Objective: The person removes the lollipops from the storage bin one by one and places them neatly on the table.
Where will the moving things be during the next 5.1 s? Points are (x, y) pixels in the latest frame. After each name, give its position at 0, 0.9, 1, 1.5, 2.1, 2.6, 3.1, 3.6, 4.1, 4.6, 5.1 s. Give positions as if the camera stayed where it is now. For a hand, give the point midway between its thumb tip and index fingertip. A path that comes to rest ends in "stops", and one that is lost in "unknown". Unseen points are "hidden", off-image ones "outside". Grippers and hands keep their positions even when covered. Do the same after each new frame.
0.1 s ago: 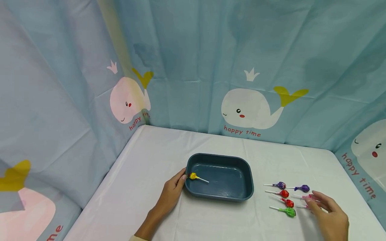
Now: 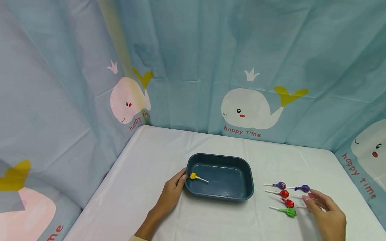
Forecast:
right hand: (307, 194) (273, 182) (271, 180) (255, 175) (240, 174) (229, 173) (216, 173) (205, 172) (198, 170) (193, 171) (189, 173)

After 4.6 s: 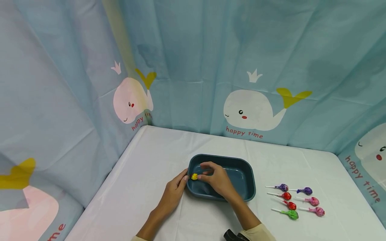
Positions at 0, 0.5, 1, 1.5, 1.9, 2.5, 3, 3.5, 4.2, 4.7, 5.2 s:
yellow lollipop: (195, 177) (195, 177) (195, 177) (196, 178) (200, 177) (211, 174) (219, 174) (228, 175) (242, 179) (253, 182) (265, 186)
right hand: (195, 172) (191, 174) (189, 178) (189, 180) (194, 177) (206, 174) (214, 175) (224, 175) (239, 178) (251, 180) (263, 184)

